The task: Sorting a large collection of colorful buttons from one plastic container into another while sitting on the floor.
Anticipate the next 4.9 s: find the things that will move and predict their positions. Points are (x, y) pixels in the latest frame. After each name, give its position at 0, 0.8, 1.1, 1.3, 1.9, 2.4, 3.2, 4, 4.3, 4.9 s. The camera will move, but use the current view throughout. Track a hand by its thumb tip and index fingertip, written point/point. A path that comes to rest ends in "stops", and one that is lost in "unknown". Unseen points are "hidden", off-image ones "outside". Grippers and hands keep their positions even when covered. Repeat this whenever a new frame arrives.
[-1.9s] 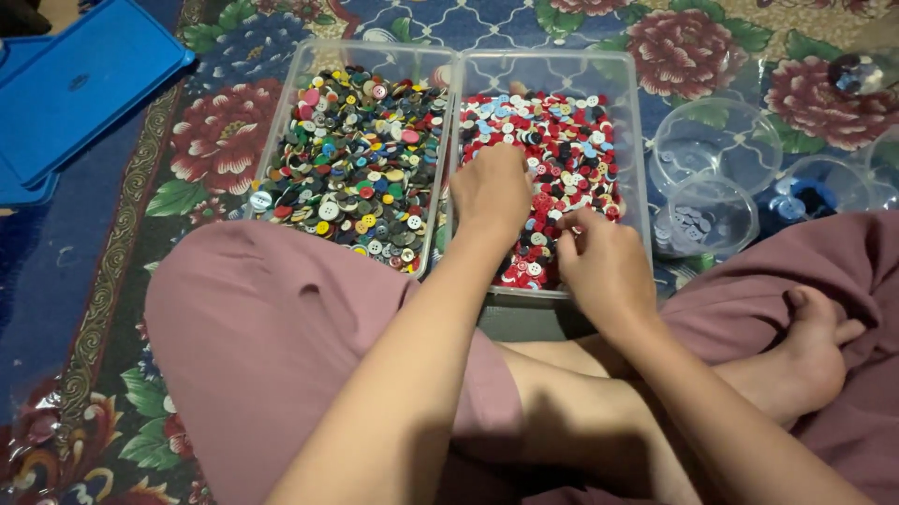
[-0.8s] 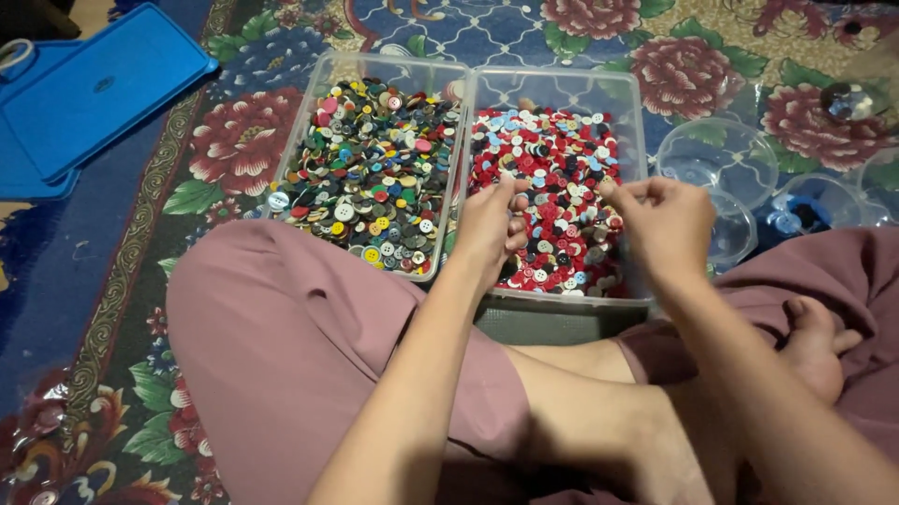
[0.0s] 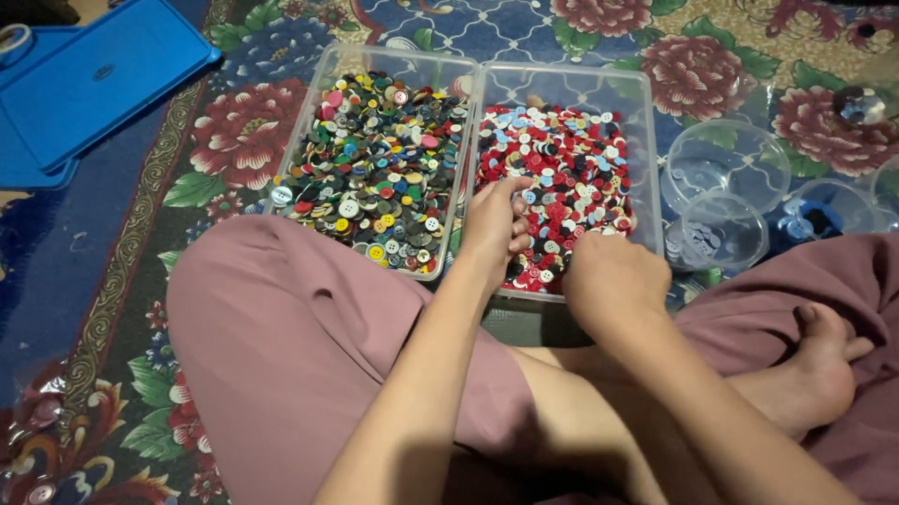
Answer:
handful of grey-blue buttons: (514, 206) hidden hidden hidden (519, 205) hidden hidden hidden hidden (532, 176)
left hand: (514, 181)/(529, 183) (507, 170)/(520, 206) (512, 172)/(524, 210) (521, 174)/(529, 215) (560, 183)/(559, 189) (516, 191)/(536, 176) (519, 220)/(496, 210) (508, 215)/(512, 196) (530, 213)/(531, 213) (527, 175)/(513, 184)
right hand: (590, 269)/(594, 275) (610, 252)/(610, 258) (607, 248)/(609, 252) (601, 247)/(609, 250) (608, 179)/(593, 205) (636, 206)/(615, 225) (615, 204)/(592, 198) (557, 202)/(551, 192) (557, 201)/(554, 187) (586, 190)/(577, 182)

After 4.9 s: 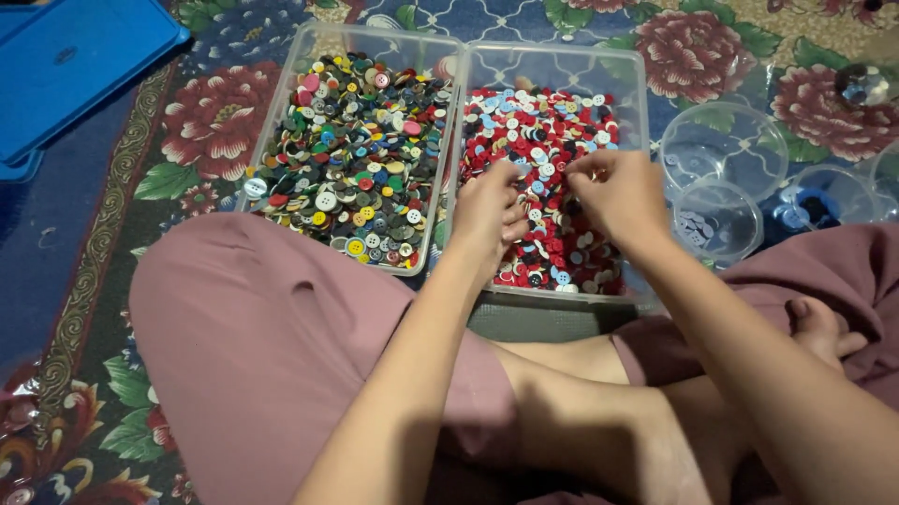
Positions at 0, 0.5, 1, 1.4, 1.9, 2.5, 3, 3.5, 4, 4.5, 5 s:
handful of grey-blue buttons: (521, 170) (493, 205) hidden hidden hidden hidden hidden hidden hidden hidden hidden
left hand: (517, 168)/(501, 178) (474, 166)/(489, 179) (501, 213)/(486, 191) (500, 236)/(492, 225) (507, 266)/(505, 263) (512, 201)/(519, 194) (487, 236)/(468, 218) (516, 285)/(501, 265) (497, 201)/(508, 195) (474, 250)/(480, 247) (461, 258)/(470, 254)
right hand: (580, 182)/(570, 173) (514, 185)/(504, 169) (593, 141)/(598, 185) (609, 189)/(589, 211) (586, 316)/(585, 285) (596, 187)/(588, 205) (574, 254)/(584, 252) (564, 280)/(575, 292) (585, 216)/(581, 208) (590, 240)/(582, 226) (597, 235)/(592, 208)

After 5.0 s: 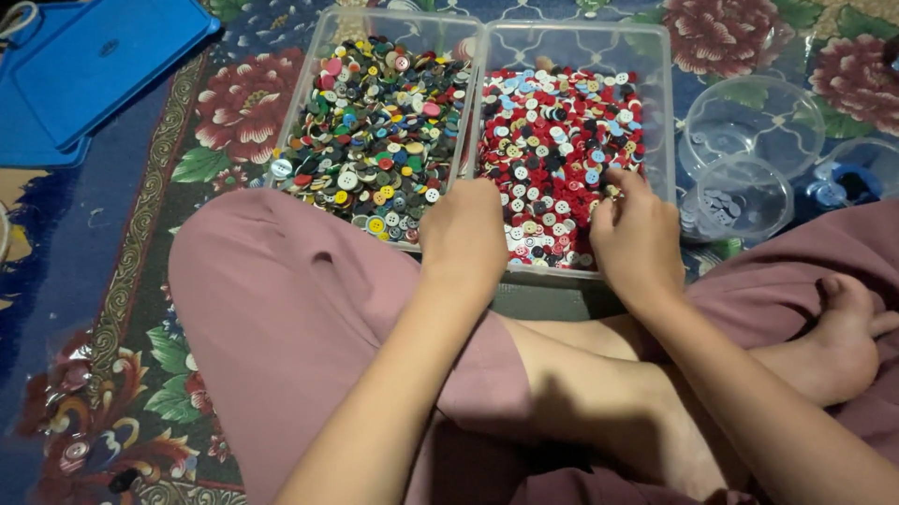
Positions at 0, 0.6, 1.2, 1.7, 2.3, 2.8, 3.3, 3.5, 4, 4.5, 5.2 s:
left hand: (473, 230)/(483, 226) (539, 186)/(551, 178) (527, 176)/(507, 146) (536, 180)/(518, 159) (527, 204)/(513, 182) (524, 218)/(529, 218) (532, 129)/(541, 115) (550, 127)/(566, 113) (580, 141)/(581, 145) (571, 124)/(581, 141) (546, 87)/(545, 84)
right hand: (610, 207)/(606, 180) (604, 202)/(605, 176) (605, 205)/(608, 179) (611, 199)/(611, 169) (593, 201)/(598, 182) (592, 205)/(603, 181) (551, 179)/(539, 183) (573, 187)/(562, 188) (590, 187)/(581, 190) (605, 114)/(593, 129) (622, 88)/(596, 129)

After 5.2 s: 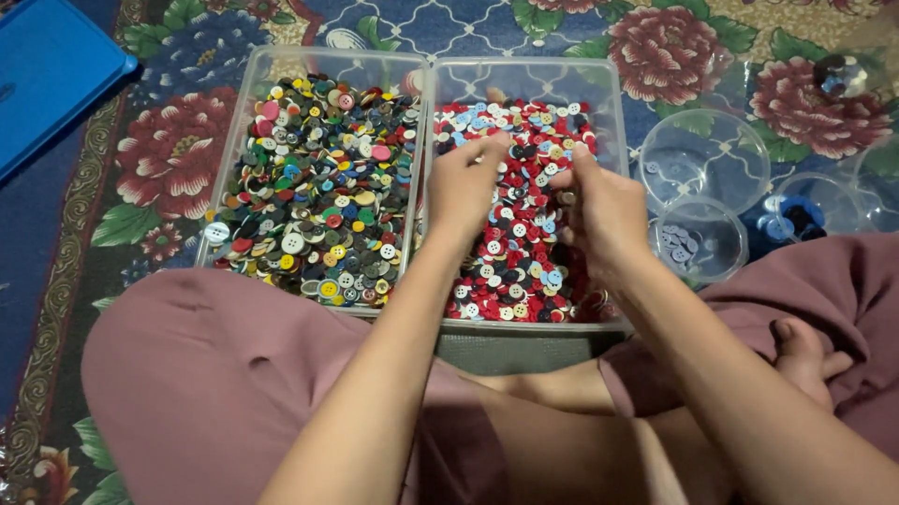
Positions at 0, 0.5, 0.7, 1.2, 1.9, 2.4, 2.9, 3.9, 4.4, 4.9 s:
left hand: (502, 143)/(500, 135) (504, 213)/(503, 216) (490, 179)/(488, 162) (476, 158)/(458, 135) (519, 189)/(529, 200) (490, 206)/(496, 209) (495, 171)/(484, 174) (542, 224)/(540, 242) (535, 217)/(525, 251) (492, 215)/(447, 178)
right hand: (581, 144)/(556, 183) (529, 185)/(534, 160) (515, 179)/(517, 166) (553, 184)/(587, 156) (548, 189)/(538, 197) (549, 251)/(542, 276) (551, 250)/(546, 273) (578, 233)/(569, 247) (563, 247)/(556, 272) (570, 238)/(569, 273)

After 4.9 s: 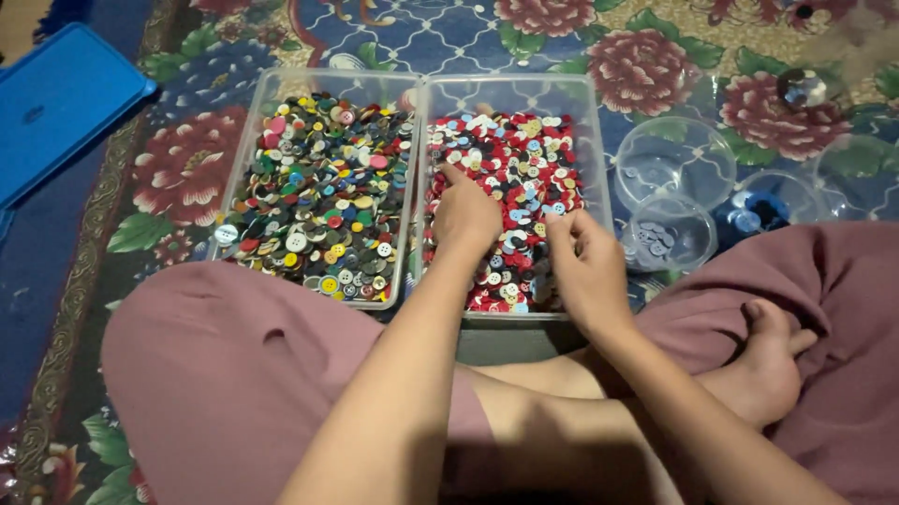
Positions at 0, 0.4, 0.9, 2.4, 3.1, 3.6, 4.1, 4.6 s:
left hand: (482, 204)/(440, 172) (480, 202)/(448, 165) (517, 243)/(486, 218) (477, 176)/(455, 182) (464, 192)/(475, 205) (471, 185)/(469, 197) (437, 143)/(451, 147) (447, 147)/(454, 155)
right hand: (551, 214)/(552, 247) (570, 222)/(550, 210) (568, 208)/(554, 217) (510, 188)/(503, 182) (487, 171)/(482, 170) (519, 125)/(510, 137) (497, 171)/(494, 164) (523, 127)/(538, 141)

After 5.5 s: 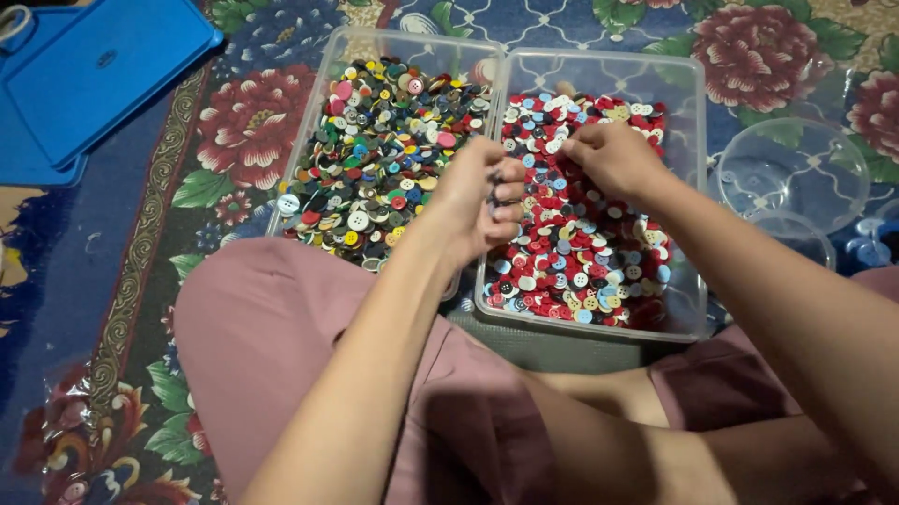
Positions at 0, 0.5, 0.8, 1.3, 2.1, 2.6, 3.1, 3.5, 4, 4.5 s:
handful of grey-blue buttons: hidden hidden hidden (639, 159) hidden hidden (649, 148) (633, 172) (639, 216) (647, 266)
left hand: (504, 148)/(501, 167) (532, 171)/(525, 178) (516, 171)/(497, 166) (523, 185)/(506, 178) (503, 185)/(510, 218) (510, 169)/(514, 196) (555, 126)/(549, 133) (554, 122)/(545, 124) (587, 154)/(583, 169) (586, 133)/(610, 173)
right hand: (563, 148)/(563, 155) (557, 166)/(553, 155) (605, 133)/(602, 155) (649, 104)/(636, 130) (521, 200)/(518, 177) (531, 158)/(541, 168) (651, 113)/(649, 128) (632, 129)/(614, 140) (604, 151)/(586, 147) (678, 204)/(656, 243)

